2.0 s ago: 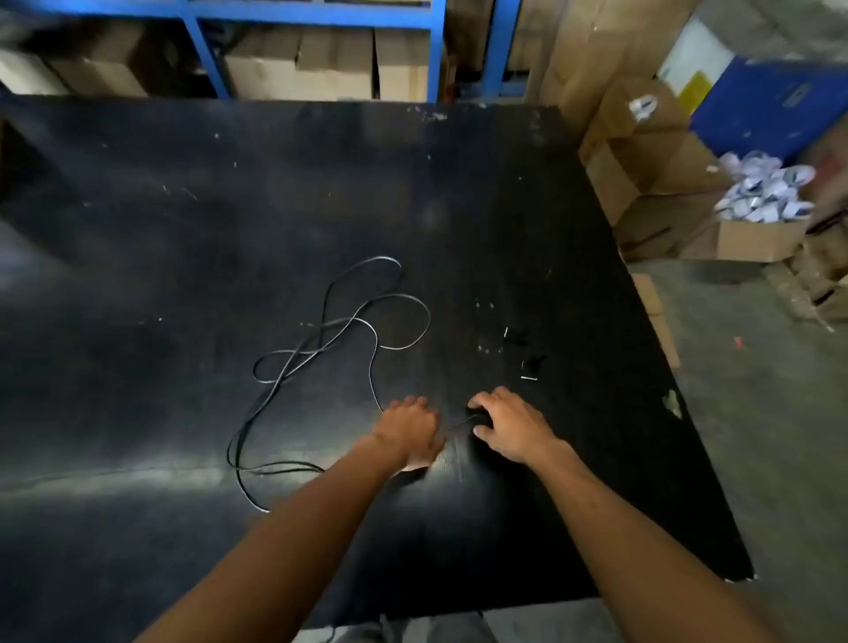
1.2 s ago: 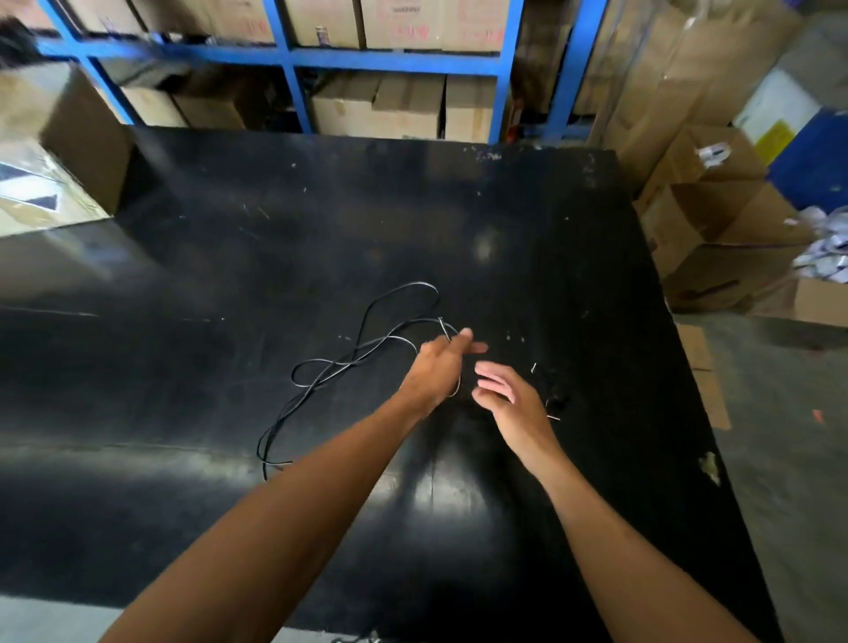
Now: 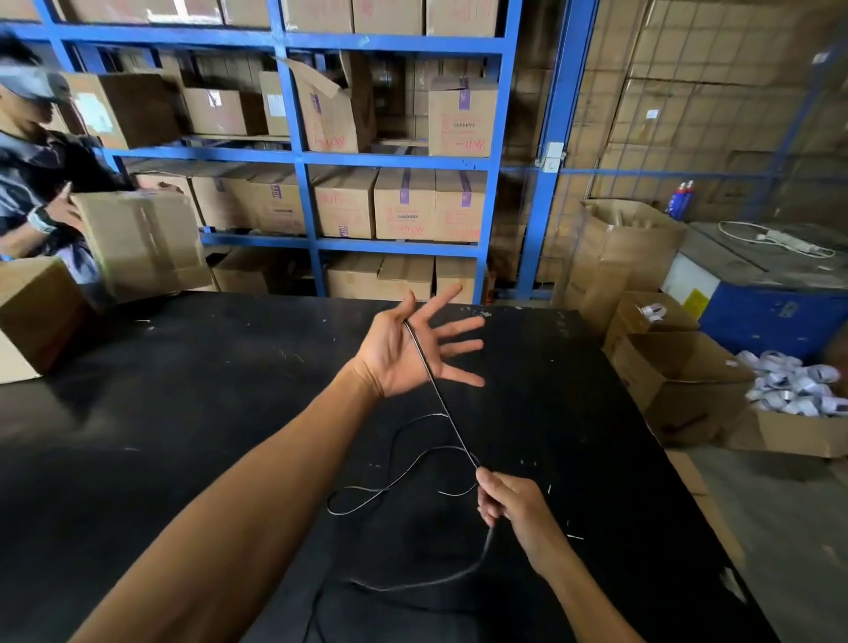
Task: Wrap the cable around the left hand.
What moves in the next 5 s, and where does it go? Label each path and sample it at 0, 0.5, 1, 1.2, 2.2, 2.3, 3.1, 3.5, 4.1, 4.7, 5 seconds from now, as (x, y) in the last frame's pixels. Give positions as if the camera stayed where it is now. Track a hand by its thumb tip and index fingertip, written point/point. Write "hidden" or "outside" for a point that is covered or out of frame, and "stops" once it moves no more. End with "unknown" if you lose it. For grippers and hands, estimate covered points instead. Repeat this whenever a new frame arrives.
black cable: (437, 457) (411, 469) (419, 408) (431, 414) (419, 410) (422, 403) (383, 368) (423, 399) (400, 398) (435, 408) (411, 461)
left hand: (425, 295)/(470, 300) (413, 373)/(445, 395) (365, 279)/(401, 267) (384, 277)/(423, 266) (366, 292)/(404, 278) (377, 296)/(421, 284) (329, 301)/(368, 292) (396, 320)/(454, 331) (371, 337)/(409, 344) (409, 329)/(468, 346) (422, 398)/(459, 434)
right hand: (477, 468)/(483, 508) (469, 360)/(475, 375) (440, 445)/(419, 457) (443, 451)/(433, 481) (432, 449)/(415, 472) (433, 441)/(432, 482) (427, 429)/(408, 441) (431, 440)/(445, 461) (449, 398)/(432, 402) (437, 428)/(446, 441) (449, 383)/(459, 382)

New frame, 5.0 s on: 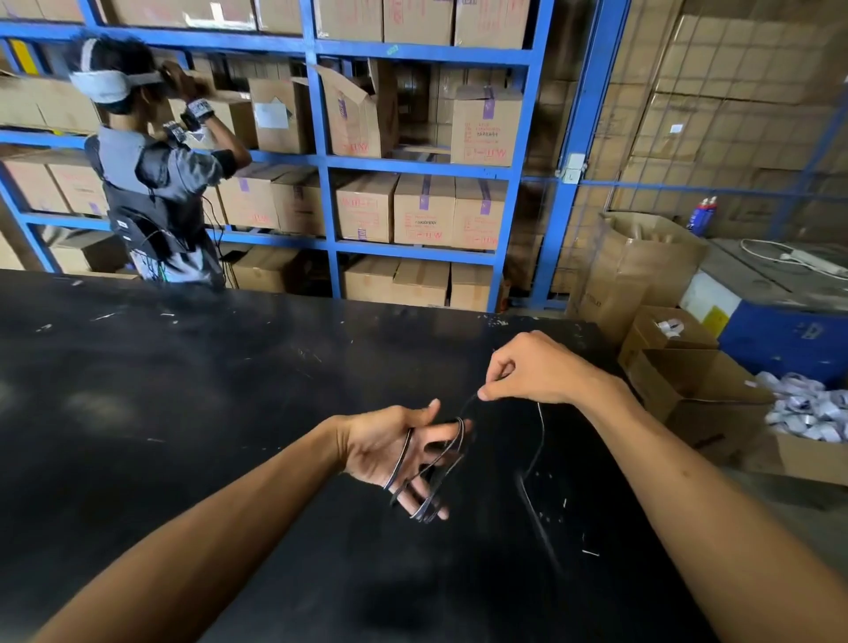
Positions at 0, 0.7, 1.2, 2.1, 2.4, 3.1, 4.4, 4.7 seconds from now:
black cable: (435, 467) (437, 370) (425, 444) (445, 473) (425, 445) (442, 434) (454, 428) (447, 442)
left hand: (451, 405)/(486, 443) (414, 310)/(463, 313) (439, 379)/(477, 413) (456, 401)/(495, 439) (439, 396)/(446, 419) (446, 375)/(489, 387) (459, 376)/(487, 425) (465, 372)/(475, 438)
right hand: (478, 392)/(487, 391) (461, 439)/(446, 454) (466, 374)/(476, 385) (471, 426)/(492, 426) (461, 391)/(463, 395) (468, 455)/(468, 464) (469, 424)/(467, 429) (468, 418)/(460, 426)

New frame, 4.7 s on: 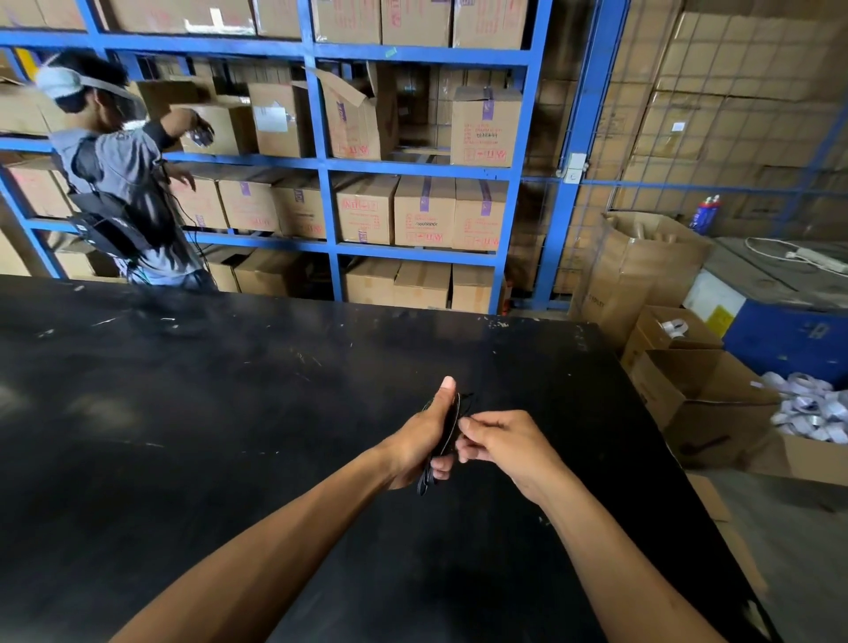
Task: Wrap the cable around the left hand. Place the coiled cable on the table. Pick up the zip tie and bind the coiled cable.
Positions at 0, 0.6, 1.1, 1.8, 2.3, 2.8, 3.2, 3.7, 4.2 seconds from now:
black cable: (440, 448) (435, 484) (433, 490) (539, 436) (577, 483) (552, 493) (549, 490) (584, 470) (608, 457)
black tie with white tag: (571, 512) (571, 512) (571, 512) (571, 512) (571, 512) (571, 512) (576, 481) (576, 451) (590, 415)
left hand: (458, 377)/(468, 445) (455, 496)/(437, 470) (439, 491)/(420, 454) (536, 402)/(535, 401) (561, 450)/(558, 458) (534, 470)/(527, 483) (530, 468)/(526, 480) (570, 442)/(574, 453) (598, 432)/(604, 442)
right hand: (462, 424)/(454, 432) (466, 448)/(445, 407) (462, 443)/(447, 420) (563, 399)/(553, 396) (589, 446)/(578, 449) (601, 514)/(584, 496) (593, 479)/(589, 479) (593, 458)/(589, 451) (619, 446)/(619, 439)

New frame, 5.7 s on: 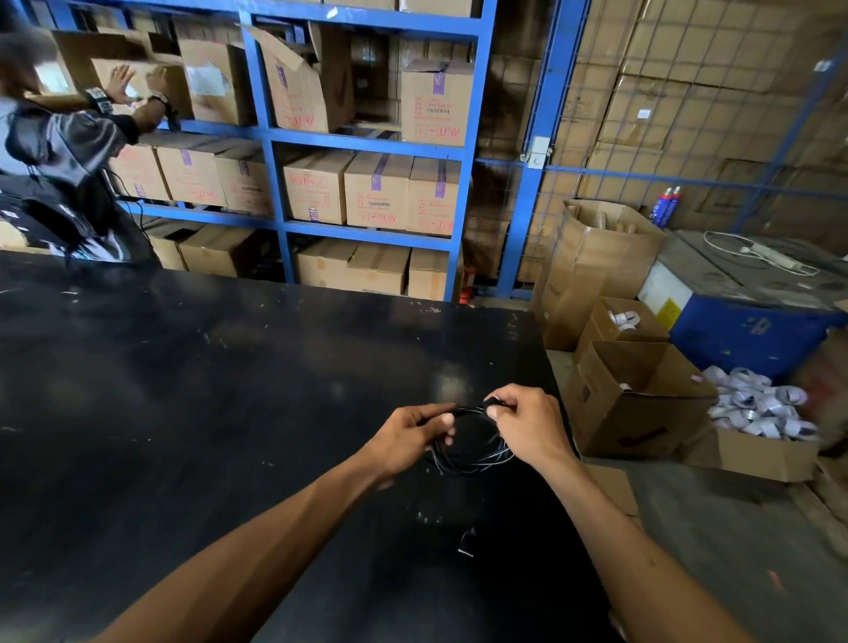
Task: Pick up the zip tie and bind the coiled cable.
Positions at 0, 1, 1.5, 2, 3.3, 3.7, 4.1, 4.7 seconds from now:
black cable: (470, 441) (460, 432) (449, 458) (440, 476) (437, 468) (447, 454) (447, 454) (446, 419)
black tie with white tag: (494, 403) (472, 460) (460, 492) (450, 510) (455, 496) (459, 478) (463, 459) (470, 429)
black tie with white tag: (468, 542) (468, 542) (468, 542) (468, 542) (443, 460) (435, 418) (452, 416) (419, 403)
left hand: (449, 419)/(458, 406) (463, 444)/(465, 405) (443, 418)/(447, 437) (434, 425)/(442, 458) (416, 451)/(417, 446) (426, 432)/(432, 437) (439, 422)/(454, 428) (444, 418)/(442, 401)
right hand: (492, 407)/(486, 400) (469, 430)/(473, 437) (472, 422)/(460, 418) (460, 445)/(445, 430) (457, 466)/(455, 460) (458, 441)/(463, 431) (462, 433)/(462, 424) (470, 435)/(481, 419)

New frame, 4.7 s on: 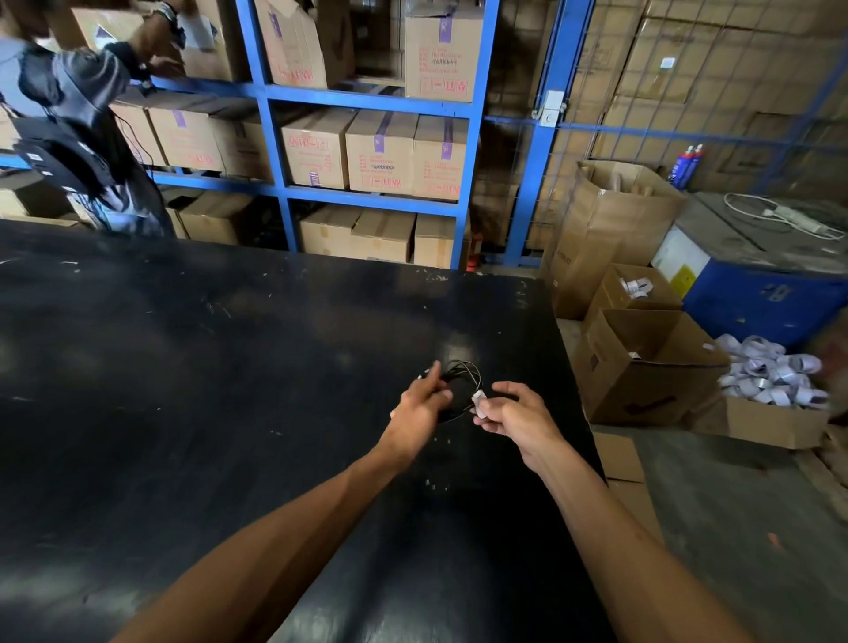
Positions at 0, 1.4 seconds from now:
black cable: (454, 390) (449, 466)
black tie with white tag: (480, 400) (477, 466)
black tie with white tag: (427, 374) (435, 461)
left hand: (453, 389)/(451, 372) (444, 468)/(436, 465)
right hand: (480, 406)/(491, 390) (476, 465)/(476, 465)

